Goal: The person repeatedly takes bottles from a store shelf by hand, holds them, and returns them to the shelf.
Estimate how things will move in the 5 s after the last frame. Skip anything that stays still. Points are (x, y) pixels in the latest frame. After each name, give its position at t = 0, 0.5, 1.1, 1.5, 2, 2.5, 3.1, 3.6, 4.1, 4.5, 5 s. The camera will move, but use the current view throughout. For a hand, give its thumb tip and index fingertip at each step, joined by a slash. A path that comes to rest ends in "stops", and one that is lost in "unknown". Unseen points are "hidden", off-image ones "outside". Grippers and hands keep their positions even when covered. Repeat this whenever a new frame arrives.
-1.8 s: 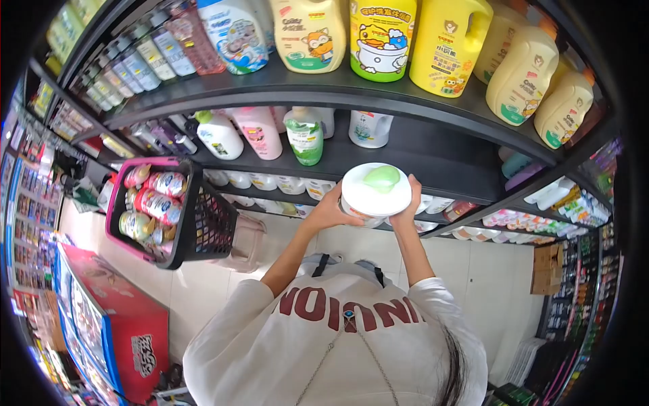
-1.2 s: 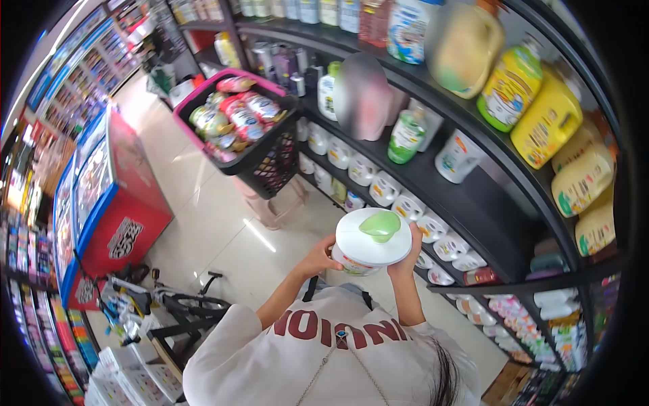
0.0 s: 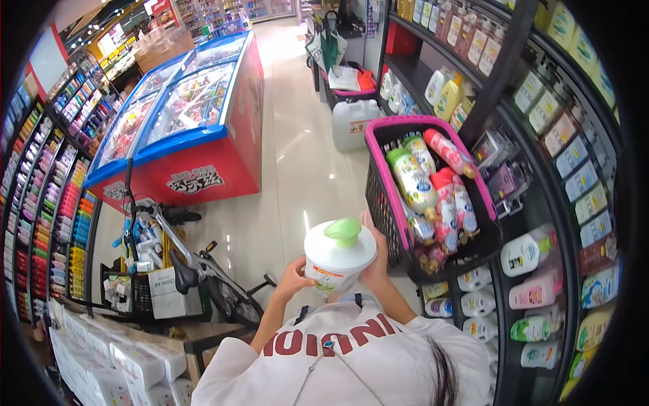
white bottle with green pump: (339, 257) (333, 157) (319, 89) (331, 73) (362, 57) (389, 56) (414, 55) (422, 65) (423, 64) (432, 74) hidden
left hand: (318, 284)/(317, 261) (317, 196)/(319, 184) (304, 115)/(314, 115) (317, 94)/(325, 98) (349, 72)/(355, 76) (377, 66)/(384, 72) (399, 59)/(409, 58) (416, 62)/(424, 57) (418, 73)/(423, 64) (433, 79)/(433, 69) unknown
right hand: (377, 232)/(360, 231) (364, 144)/(351, 146) (348, 89)/(340, 89) (355, 74)/(348, 75) (381, 60)/(377, 63) (406, 59)/(403, 61) (430, 61)/(429, 64) (442, 72)/(443, 78) (427, 69)/(433, 75) (412, 76)/(417, 78) (412, 75)/(419, 79)

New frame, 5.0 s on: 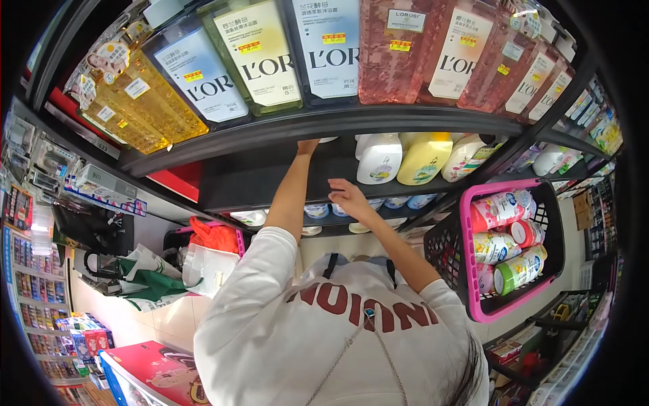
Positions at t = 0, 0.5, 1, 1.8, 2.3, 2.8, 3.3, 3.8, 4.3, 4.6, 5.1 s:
right hand: (331, 197)/(331, 181) (319, 129)/(329, 118) (315, 126)/(323, 115) (362, 294)/(364, 283) (409, 334)/(412, 326) (487, 358)/(487, 352) (530, 333)/(528, 328) (564, 300)/(562, 296) (585, 265)/(582, 262) (589, 239)/(586, 236) (594, 196)/(591, 193)

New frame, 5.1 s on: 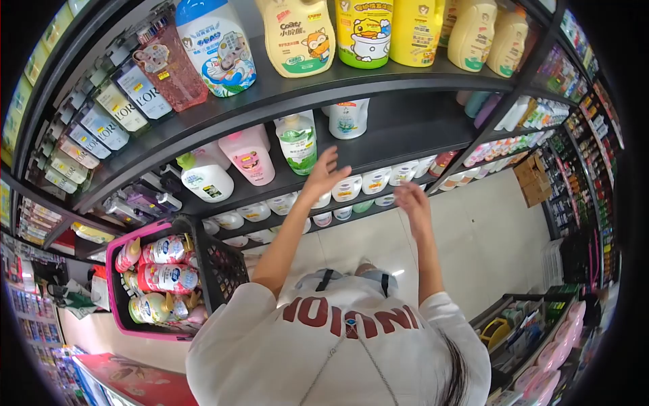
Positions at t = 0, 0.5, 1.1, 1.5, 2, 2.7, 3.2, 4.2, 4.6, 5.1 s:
white bottle with green pump: (348, 118) (348, 118) (358, 128) (362, 133) (375, 145) (329, 229) (250, 367) (148, 385) (120, 376) (101, 349)
left hand: (351, 172)/(336, 150) (356, 113)/(338, 108) (363, 121)/(347, 111) (365, 139)/(343, 117) (382, 161)/(356, 133) (354, 244)/(304, 233) (273, 375)/(234, 379) (158, 392)/(145, 390) (127, 385)/(116, 378) (105, 358)/(98, 350)
right hand: (403, 191)/(400, 184) (367, 98)/(369, 93) (367, 106)/(367, 103) (374, 111)/(368, 111) (391, 138)/(378, 136) (346, 215)/(325, 211) (253, 366)/(241, 356) (135, 386)/(139, 380) (112, 376)/(115, 369) (93, 348)/(97, 343)

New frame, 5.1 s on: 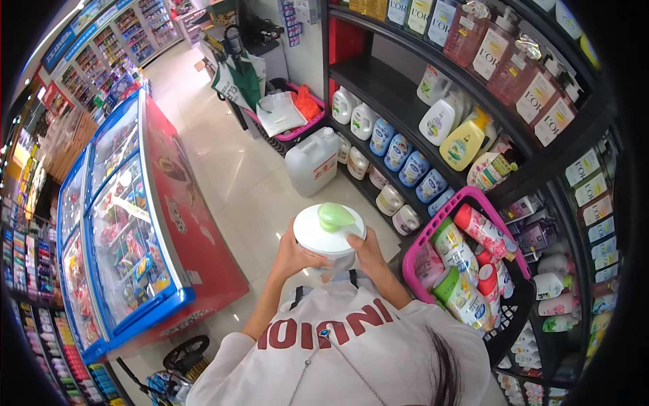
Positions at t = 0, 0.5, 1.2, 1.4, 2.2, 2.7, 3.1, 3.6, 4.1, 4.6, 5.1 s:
white bottle with green pump: (330, 235) (365, 134) (399, 86) (403, 83) (413, 84) (419, 90) (421, 92) (420, 91) (427, 90) stops
left hand: (330, 262)/(312, 222) (358, 159)/(353, 125) (392, 99)/(399, 81) (396, 94)/(403, 77) (410, 99)/(404, 77) (424, 99)/(419, 84) (425, 98)/(424, 89) (424, 95)/(421, 87) (387, 131)/(392, 126) (370, 232)/(380, 228) (376, 319)/(390, 323)
right hand: (348, 238)/(340, 223) (379, 141)/(376, 136) (411, 91)/(413, 95) (415, 87)/(415, 91) (410, 94)/(426, 100) (417, 87)/(429, 91) (420, 86)/(425, 90) (421, 86)/(426, 92) (390, 139)/(393, 137) (378, 243)/(383, 242) (383, 337)/(389, 336)

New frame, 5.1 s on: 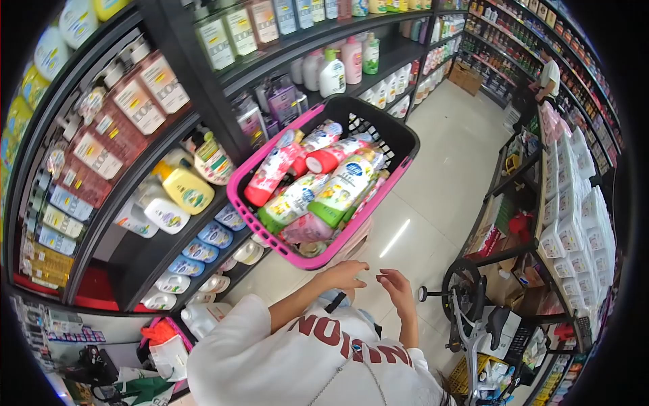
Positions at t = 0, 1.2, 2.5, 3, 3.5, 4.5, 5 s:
white bottle with green pump: hidden (370, 42) (370, 42) (370, 42) (376, 43) (389, 46) (405, 48)
left hand: (364, 287)/(367, 270) (462, 137)/(454, 131) (402, 48)/(385, 48) (355, 44)/(348, 39) (356, 38)/(349, 34) (397, 42)/(379, 39) (415, 47)/(398, 42)
right hand: (382, 280)/(380, 272) (469, 134)/(465, 133) (412, 44)/(407, 42) (370, 39)/(366, 35) (362, 35)/(358, 30) (389, 45)/(383, 42) (405, 49)/(398, 44)

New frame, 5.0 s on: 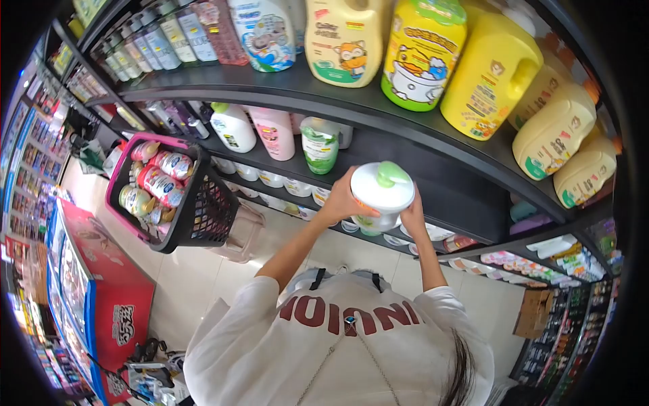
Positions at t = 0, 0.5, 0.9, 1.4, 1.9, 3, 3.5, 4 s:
white bottle with green pump: (380, 197) (272, 252) (193, 296) (143, 297) (109, 267) (85, 205) (92, 170) (100, 136)
left hand: (378, 215)/(368, 172) (276, 278)/(248, 238) (201, 313)/(172, 294) (147, 305)/(128, 300) (108, 274)/(99, 269) (81, 211)/(79, 204) (86, 175)/(88, 165) (91, 142)/(95, 129)
right hand: (396, 200)/(402, 180) (291, 256)/(287, 232) (205, 293)/(189, 279) (148, 291)/(137, 282) (111, 263)/(105, 256) (87, 204)/(84, 197) (95, 170)/(95, 162) (105, 139)/(108, 131)

